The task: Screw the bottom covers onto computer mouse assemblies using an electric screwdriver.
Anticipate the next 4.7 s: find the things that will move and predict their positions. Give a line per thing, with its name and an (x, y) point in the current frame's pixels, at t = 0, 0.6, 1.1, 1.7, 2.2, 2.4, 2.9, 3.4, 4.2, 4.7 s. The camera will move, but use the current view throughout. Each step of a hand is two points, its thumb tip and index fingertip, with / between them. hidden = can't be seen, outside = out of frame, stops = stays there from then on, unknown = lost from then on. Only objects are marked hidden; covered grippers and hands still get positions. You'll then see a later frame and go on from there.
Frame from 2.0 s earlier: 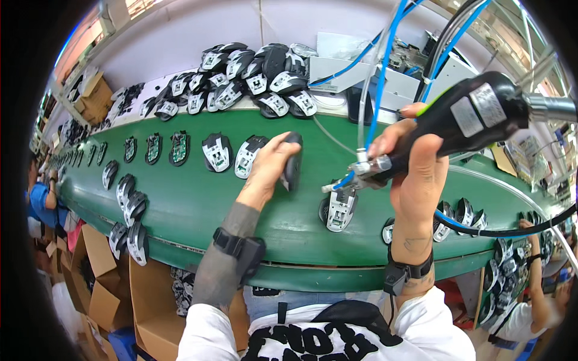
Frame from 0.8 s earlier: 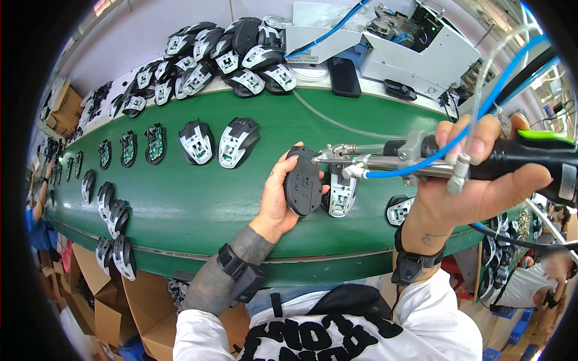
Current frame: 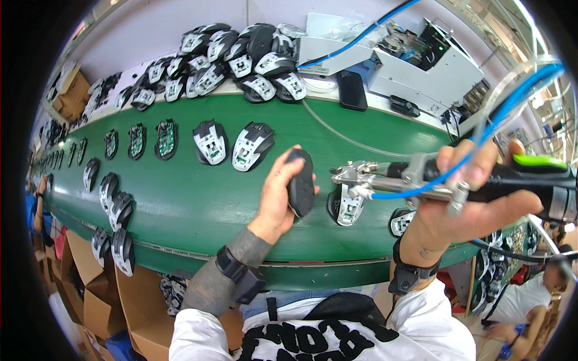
black electric screwdriver with green lever: (474, 180) (448, 209) (436, 202) (432, 225) (448, 198) (460, 199) (484, 190) (480, 186) (476, 180) (482, 187)
black and silver mouse: (300, 182) (268, 173) (264, 173) (270, 180) (309, 192) stops
black and silver mouse: (252, 146) (252, 146) (252, 146) (252, 146) (252, 146) (260, 152) (256, 169) (284, 193) (274, 188) (283, 202)
left hand: (300, 162)/(303, 147) (265, 153)/(278, 130) (261, 152)/(272, 134) (271, 160)/(281, 141) (284, 155)/(272, 128) (283, 167)/(275, 140) (251, 150)/(267, 128) (277, 171)/(299, 149) (280, 166)/(297, 147) (282, 177)/(307, 158)
right hand: (535, 219)/(511, 133) (524, 257)/(500, 148) (518, 256)/(487, 142) (516, 289)/(503, 151) (544, 228)/(508, 129) (546, 222)/(513, 135) (557, 230)/(537, 143) (556, 229)/(537, 138) (554, 223)/(518, 163) (561, 245)/(549, 143)

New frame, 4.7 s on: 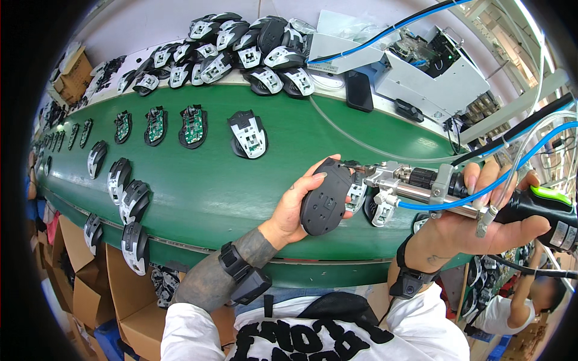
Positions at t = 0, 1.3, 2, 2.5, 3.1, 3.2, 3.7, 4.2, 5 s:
black electric screwdriver with green lever: (483, 192) (462, 213) (453, 229) (479, 231) (437, 238) (438, 236) (443, 211) (495, 204) (486, 160)
black and silver mouse: (325, 197) (285, 170) (293, 177) (273, 164) (284, 174) (285, 173) (340, 196) stops
black and silver mouse shell: (135, 247) (135, 247) (135, 247) (135, 247) (135, 247) (135, 247) (135, 247) (104, 241) (95, 251)
left hand: (320, 174)/(338, 157) (272, 151)/(285, 130) (282, 157)/(294, 136) (260, 144)/(266, 128) (268, 153)/(280, 132) (267, 151)/(281, 131) (265, 235)/(247, 187) (110, 235)/(95, 223) (150, 221)/(135, 191)
right hand: (541, 236)/(534, 167) (537, 261)/(520, 161) (527, 291)/(524, 162) (556, 285)/(547, 205) (524, 312)/(530, 202) (523, 309)/(527, 198) (505, 215)/(442, 133) (523, 228)/(467, 134) (474, 131)/(457, 96)

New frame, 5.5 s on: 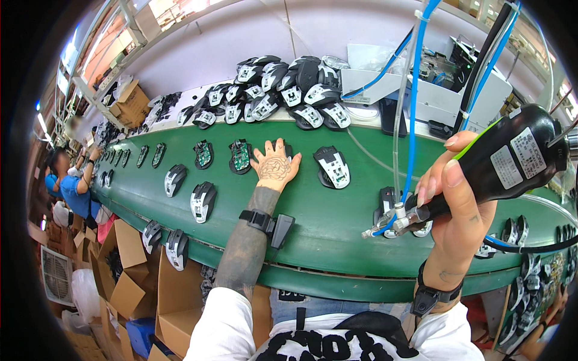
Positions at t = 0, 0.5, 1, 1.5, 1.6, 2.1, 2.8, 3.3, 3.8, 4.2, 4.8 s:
black electric screwdriver with green lever: (479, 171) (484, 175) (472, 170) (496, 162) (492, 161) (487, 157) (493, 154) (485, 148) (485, 192) (463, 184) (474, 185)
black and silver mouse: (331, 167) (331, 167) (331, 167) (331, 167) (331, 167) (331, 167) (309, 161) (313, 165) (340, 185) (350, 202) (340, 195)
black and silver mouse shell: (203, 201) (202, 204) (239, 160) (243, 161) (244, 161) (246, 157) stops
left hand: (298, 157)/(280, 142) (242, 181)/(224, 158) (258, 150)/(241, 141) (258, 157)/(243, 140) (260, 158)/(244, 142) (261, 149)/(248, 138) (314, 181)/(319, 150) (325, 177)/(319, 148) (332, 169)/(347, 159) (346, 189)/(360, 171) (333, 179)/(348, 164)
right hand: (451, 160)/(451, 139) (454, 160)/(453, 137) (445, 159)/(444, 135) (454, 156)/(458, 133) (454, 156)/(458, 133) (454, 146)/(456, 126) (464, 137)/(464, 122) (449, 138)/(452, 119) (547, 196)/(524, 146) (534, 195)/(512, 152) (537, 193)/(520, 154)

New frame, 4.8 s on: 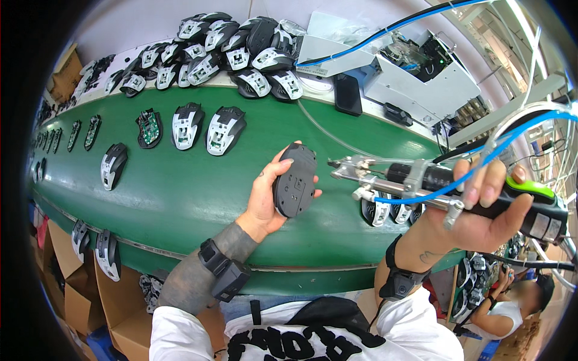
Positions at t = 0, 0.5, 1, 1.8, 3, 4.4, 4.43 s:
black electric screwdriver with green lever: (470, 190) (472, 196) (448, 214) (448, 224) (485, 215) (503, 219) (500, 216)
black and silver mouse: (294, 180) (296, 190) (262, 171) (274, 178) (321, 209) stops
black and silver mouse shell: (225, 130) (225, 130) (225, 130) (225, 130) (258, 146) (281, 191) (283, 194)
left hand: (287, 161)/(302, 144) (289, 173)/(312, 150) (261, 149)/(278, 129) (276, 155)/(286, 143) (272, 163)/(263, 137) (276, 168)/(299, 151) (277, 170)/(302, 153)
right hand: (528, 207)/(522, 173) (526, 210)/(521, 170) (521, 230)/(512, 175) (524, 249)/(519, 195) (549, 223)/(542, 173) (561, 244)/(564, 206) (561, 242)/(564, 201)

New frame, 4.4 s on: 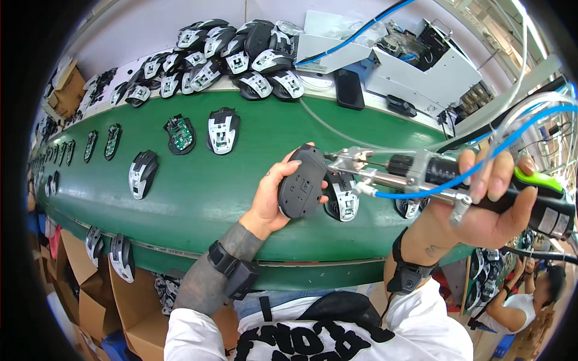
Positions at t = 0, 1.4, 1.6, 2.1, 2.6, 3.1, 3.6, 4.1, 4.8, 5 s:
black electric screwdriver with green lever: (474, 183) (428, 211) (428, 212) (454, 200) (461, 196) (461, 199) (461, 208) (430, 211) (453, 222) (410, 221)
black and silver mouse shell: (302, 181) (264, 159) (274, 161) (268, 154) (259, 163) (259, 163) (275, 149) (267, 156) (270, 156) (273, 160)
left hand: (294, 163)/(312, 147) (253, 139)/(267, 117) (259, 141)/(275, 119) (287, 164)/(282, 134) (314, 181)/(316, 172) (310, 182)/(314, 172) (288, 154)/(282, 128) (249, 134)/(269, 117) (257, 136)/(267, 125) (259, 139)/(271, 126)
right hand: (534, 202)/(528, 167) (527, 250)/(526, 174) (518, 243)/(515, 186) (545, 238)/(546, 180) (552, 229)/(554, 169) (553, 233)/(556, 174) (550, 248)/(555, 188) (530, 257)/(529, 184) (544, 275)/(551, 204) (520, 275)/(524, 205)

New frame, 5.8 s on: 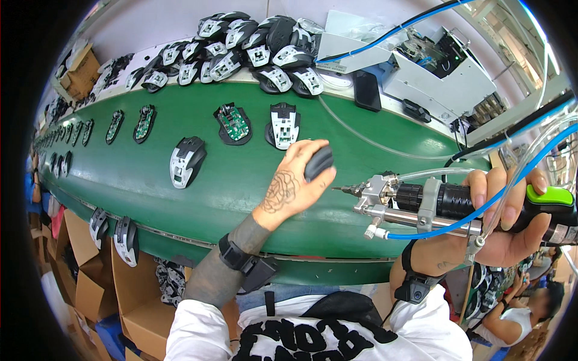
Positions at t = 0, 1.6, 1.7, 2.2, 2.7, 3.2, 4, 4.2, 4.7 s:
black electric screwdriver with green lever: (474, 203) (481, 207) (477, 206) (479, 216) (451, 218) (440, 219) (519, 169) (522, 148) (530, 161)
black and silver mouse shell: (317, 163) (310, 173) (310, 173) (307, 162) (294, 163) (296, 167) (349, 199) stops
black and silver mouse shell: (187, 162) (187, 162) (187, 162) (187, 162) (187, 162) (187, 162) (195, 161) (234, 139) (259, 133)
left hand: (329, 176)/(322, 148) (332, 198)/(331, 187) (331, 198)/(329, 188) (311, 167)/(307, 140) (284, 147)/(296, 133) (284, 148)/(294, 132) (216, 173)/(207, 142) (246, 132)/(232, 110) (272, 128)/(249, 107)
right hand: (546, 226)/(543, 177) (558, 232)/(552, 174) (558, 232)/(552, 174) (560, 246)/(557, 183) (547, 262)/(544, 188) (543, 268)/(539, 197) (506, 147)/(479, 118) (481, 139)/(479, 126) (494, 175)/(492, 156)

